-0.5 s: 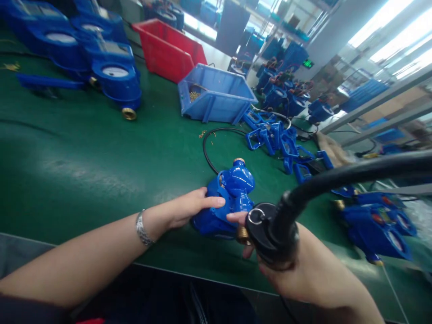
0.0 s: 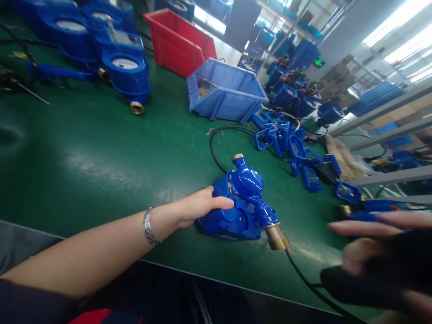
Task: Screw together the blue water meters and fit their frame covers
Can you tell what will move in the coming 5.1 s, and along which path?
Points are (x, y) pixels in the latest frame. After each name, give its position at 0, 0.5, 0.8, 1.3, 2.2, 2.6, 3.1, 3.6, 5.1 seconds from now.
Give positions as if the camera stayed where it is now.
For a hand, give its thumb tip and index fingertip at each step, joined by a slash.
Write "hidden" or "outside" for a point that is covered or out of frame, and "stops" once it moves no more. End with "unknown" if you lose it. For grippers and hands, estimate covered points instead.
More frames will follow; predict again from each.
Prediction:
blue water meter with fitted cover: (238, 203) (234, 199) (230, 188) (229, 186) (236, 200) (236, 200) (236, 200) (244, 204) (235, 203)
black electric screwdriver: (295, 229) (323, 212) (308, 191) (292, 191) (339, 178) (332, 182) (334, 188) (367, 194) (315, 152)
left hand: (238, 203)/(232, 195) (237, 201)/(233, 189) (231, 201)/(233, 189) (230, 200)/(230, 190) (208, 127)/(207, 127) (228, 168)/(224, 171) (233, 194)/(227, 201) (229, 226)/(231, 192) (235, 212)/(230, 194)

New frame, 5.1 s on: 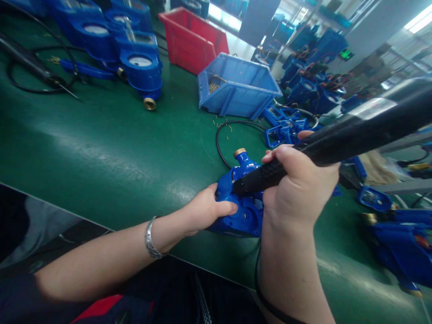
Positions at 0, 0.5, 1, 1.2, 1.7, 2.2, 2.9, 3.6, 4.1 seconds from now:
blue water meter with fitted cover: (240, 198) (250, 202) (249, 205) (250, 207) (234, 200) (231, 216) (242, 229) (259, 244) (253, 250)
black electric screwdriver: (331, 144) outside (333, 197) (323, 197) (320, 213) stops
left hand: (240, 207)/(236, 190) (240, 213)/(224, 192) (231, 207)/(207, 178) (255, 202)/(253, 171) (306, 248)/(289, 213) (267, 224)/(267, 217) (279, 246)/(269, 227) unknown
right hand: (281, 147)/(305, 136) (413, 157)/outside unknown

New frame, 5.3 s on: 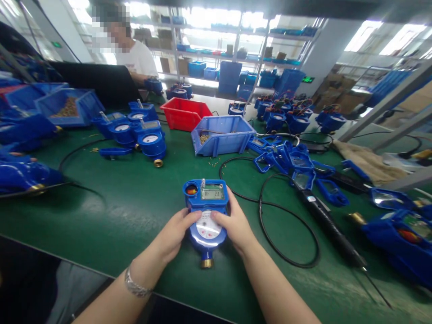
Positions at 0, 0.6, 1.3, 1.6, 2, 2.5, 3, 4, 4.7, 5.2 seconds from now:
blue water meter with fitted cover: (207, 216) (206, 212) (210, 207) (208, 208) (206, 207) (204, 208) (206, 214) (232, 243) (250, 263) (292, 264)
left hand: (205, 210)/(208, 208) (201, 251)/(198, 213) (200, 245)/(212, 217) (200, 247)/(212, 216) (206, 247)/(205, 209) (207, 245)/(204, 218) (195, 193)/(195, 189) (240, 285)/(204, 215) (229, 308)/(207, 208) (273, 300)/(267, 238)
right hand: (210, 211)/(221, 184) (208, 199)/(220, 175) (196, 252)/(215, 220) (191, 238)/(215, 210) (192, 238)/(216, 212) (203, 244)/(214, 211) unknown

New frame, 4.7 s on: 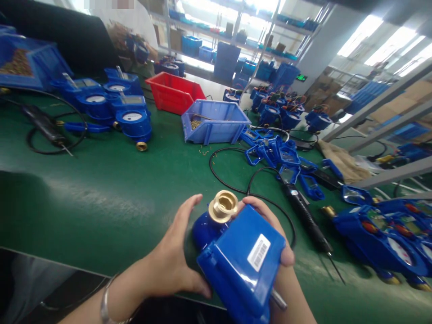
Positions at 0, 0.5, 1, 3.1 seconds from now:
blue water meter with fitted cover: (240, 257) (279, 256) (275, 248) hidden
left hand: (213, 299)/(196, 199) (257, 289)/(257, 231) (251, 277)/(245, 217) (241, 212)/(230, 196)
right hand: (290, 263)/(246, 199) (307, 223)/(270, 204) (291, 205)/(258, 195) (377, 238)/(367, 235)

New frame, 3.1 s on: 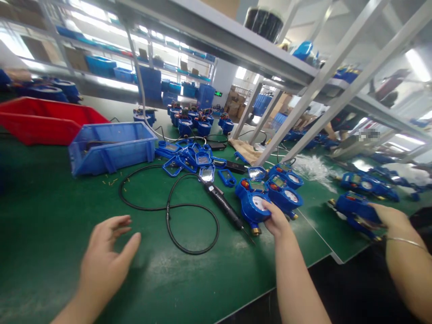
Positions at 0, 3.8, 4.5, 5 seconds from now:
blue water meter with exposed circuit board: (254, 203) hidden hidden outside
blue water meter with exposed circuit board: (286, 177) (284, 182) (276, 193) (248, 229)
right hand: (262, 196)/(259, 197) (296, 178)/(296, 179) (288, 189)/(285, 190) (260, 229)/(262, 225)

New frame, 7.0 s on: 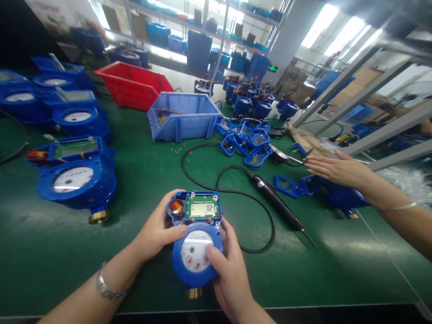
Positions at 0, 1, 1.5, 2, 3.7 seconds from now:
blue frame cover with window: (288, 186) (286, 184) (288, 186) (282, 213) (330, 281)
left hand: (191, 225)/(184, 192) (187, 225)/(182, 191) (187, 223)/(180, 191) (201, 228)/(195, 187) unknown
right hand: (207, 244)/(216, 216) (285, 194)/(291, 182) (292, 198)/(296, 193) (301, 239)/(295, 214) (353, 306)/(321, 278)

